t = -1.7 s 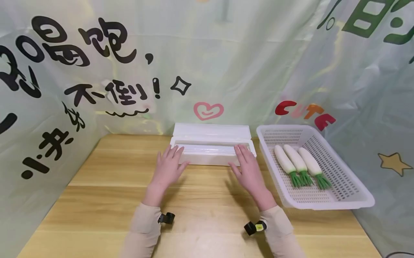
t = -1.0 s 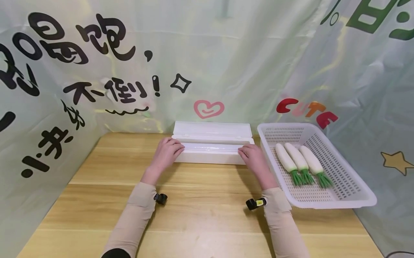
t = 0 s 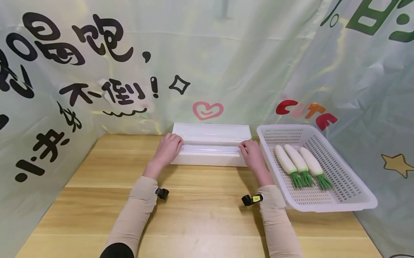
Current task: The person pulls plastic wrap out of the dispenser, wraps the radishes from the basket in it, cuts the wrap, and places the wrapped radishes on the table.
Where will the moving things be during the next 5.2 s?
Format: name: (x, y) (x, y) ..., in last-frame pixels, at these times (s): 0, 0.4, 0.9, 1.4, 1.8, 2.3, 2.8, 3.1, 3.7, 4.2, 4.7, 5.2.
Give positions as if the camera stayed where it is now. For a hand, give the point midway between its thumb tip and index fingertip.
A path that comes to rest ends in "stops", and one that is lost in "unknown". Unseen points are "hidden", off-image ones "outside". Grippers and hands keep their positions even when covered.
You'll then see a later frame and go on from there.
clear plastic wrap sheet: (211, 146) (211, 143) (211, 137) (211, 133) (212, 129) (214, 124) (215, 123) (217, 125) (224, 143) (217, 175) (214, 195) (212, 194)
left hand: (185, 143) (183, 136) (182, 123) (181, 113) (180, 104) (179, 93) (179, 88) (188, 99) (205, 154) (185, 196) (185, 222) (180, 228)
right hand: (244, 146) (245, 138) (248, 127) (251, 118) (254, 109) (258, 99) (264, 95) (271, 97) (280, 122) (277, 171) (254, 218) (252, 234)

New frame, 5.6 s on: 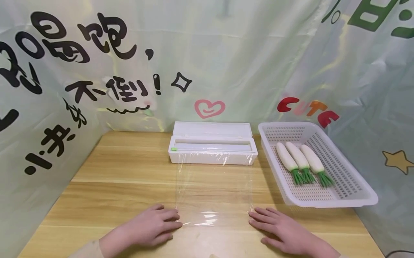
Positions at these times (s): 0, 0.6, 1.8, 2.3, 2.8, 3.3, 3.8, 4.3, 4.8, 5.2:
white radish with green leaves: (288, 159) (288, 159) (288, 159) (288, 159) (288, 159) (288, 159) (291, 159) (287, 153) (284, 144) (285, 136)
left hand: (180, 233) (177, 235) (172, 240) stops
right hand: (259, 232) (258, 232) (310, 155) (298, 160) (296, 150) (290, 146) (286, 154) (286, 151) (284, 142) (286, 135)

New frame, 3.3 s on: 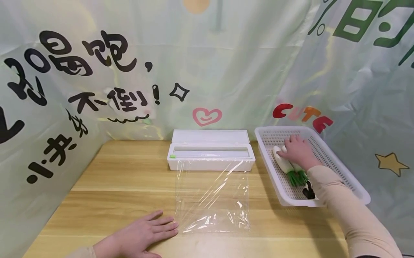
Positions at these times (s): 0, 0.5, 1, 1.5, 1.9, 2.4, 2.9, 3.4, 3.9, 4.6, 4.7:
white radish with green leaves: (283, 162) (283, 161) (281, 157) (277, 147) (277, 140) (268, 142) (239, 168) (211, 199) (205, 207) stops
left hand: (173, 246) (173, 245) (173, 246) (173, 246) (173, 246) (174, 246) (177, 244) (180, 240) stops
right hand: (287, 151) (283, 159) (283, 156) (280, 147) (282, 140) (273, 142) (242, 169) (210, 201) (203, 210) (202, 211) (206, 209)

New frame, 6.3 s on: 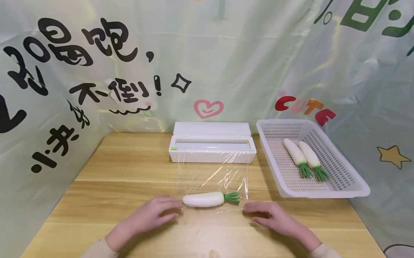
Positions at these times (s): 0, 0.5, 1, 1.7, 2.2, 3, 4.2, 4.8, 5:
white radish with green leaves: (208, 199) (208, 199) (207, 193) (209, 188) (209, 191) (210, 199) (209, 187) stops
clear plastic wrap sheet: (212, 183) (212, 180) (212, 178) (212, 175) (212, 176) (212, 182) (212, 176) stops
left hand: (183, 214) (185, 202) (184, 190) (188, 184) (186, 179) (192, 217) (188, 180) (188, 184) (189, 185)
right hand: (252, 217) (247, 203) (242, 187) (245, 183) (251, 180) (243, 212) (245, 181) stops

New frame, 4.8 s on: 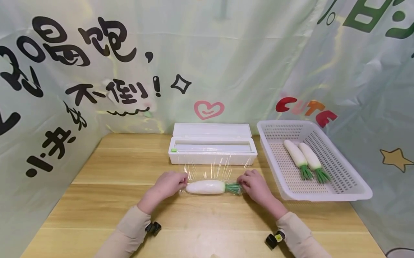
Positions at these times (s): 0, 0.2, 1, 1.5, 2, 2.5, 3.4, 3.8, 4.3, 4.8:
white radish with green leaves: (210, 187) (210, 187) (210, 187) (210, 185) (210, 178) (211, 171) (210, 167) (206, 168) stops
clear plastic wrap sheet: (213, 177) (213, 178) (213, 180) (210, 180) (211, 176) (214, 171) (211, 168) stops
left hand: (188, 186) (189, 187) (207, 191) (206, 187) (207, 187) (208, 178) (207, 176) (202, 167) (180, 149) (178, 147)
right hand: (243, 183) (244, 184) (240, 188) (222, 192) (218, 187) (221, 181) (222, 176) (225, 169) (214, 156) (191, 150)

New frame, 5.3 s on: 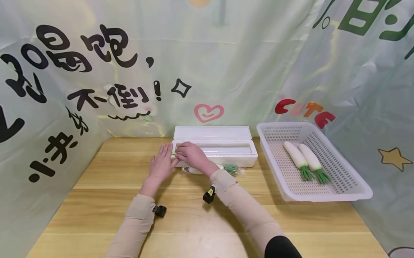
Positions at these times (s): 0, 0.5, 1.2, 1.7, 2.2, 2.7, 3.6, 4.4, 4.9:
green slide cutter: (175, 153) (177, 153) (185, 153) (200, 153) (222, 153) (225, 153) (240, 152) (248, 152) (249, 152)
right hand: (178, 154) (180, 154) (188, 154) (204, 154) (226, 154) (228, 153) (243, 152) (254, 152) (252, 152)

